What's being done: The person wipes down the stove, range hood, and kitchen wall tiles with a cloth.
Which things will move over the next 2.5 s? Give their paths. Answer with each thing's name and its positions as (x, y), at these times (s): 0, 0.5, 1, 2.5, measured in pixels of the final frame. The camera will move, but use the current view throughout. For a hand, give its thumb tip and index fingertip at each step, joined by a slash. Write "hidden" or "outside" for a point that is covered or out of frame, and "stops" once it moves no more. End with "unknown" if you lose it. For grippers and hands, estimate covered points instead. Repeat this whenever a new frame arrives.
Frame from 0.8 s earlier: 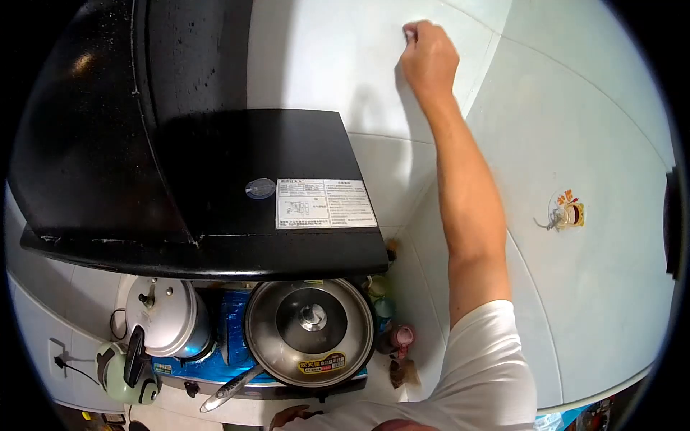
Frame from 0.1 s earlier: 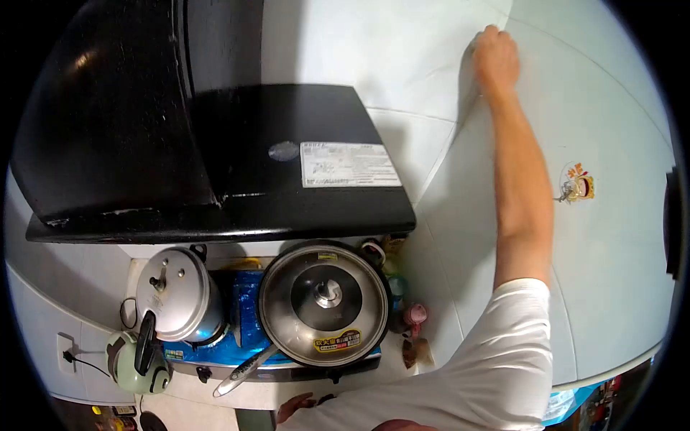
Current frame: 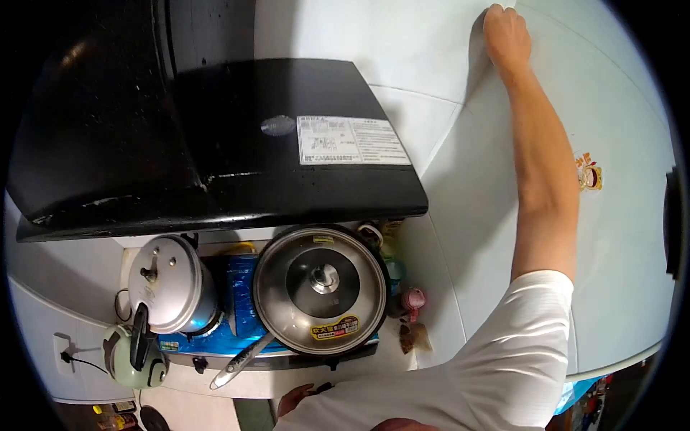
small white wiping cloth: (480, 34) (457, 100) (557, 71) (503, 175)
right hand: (498, 22)/(498, 22) (463, 104)/(467, 104) (563, 88)/(562, 85) (507, 168)/(510, 164)

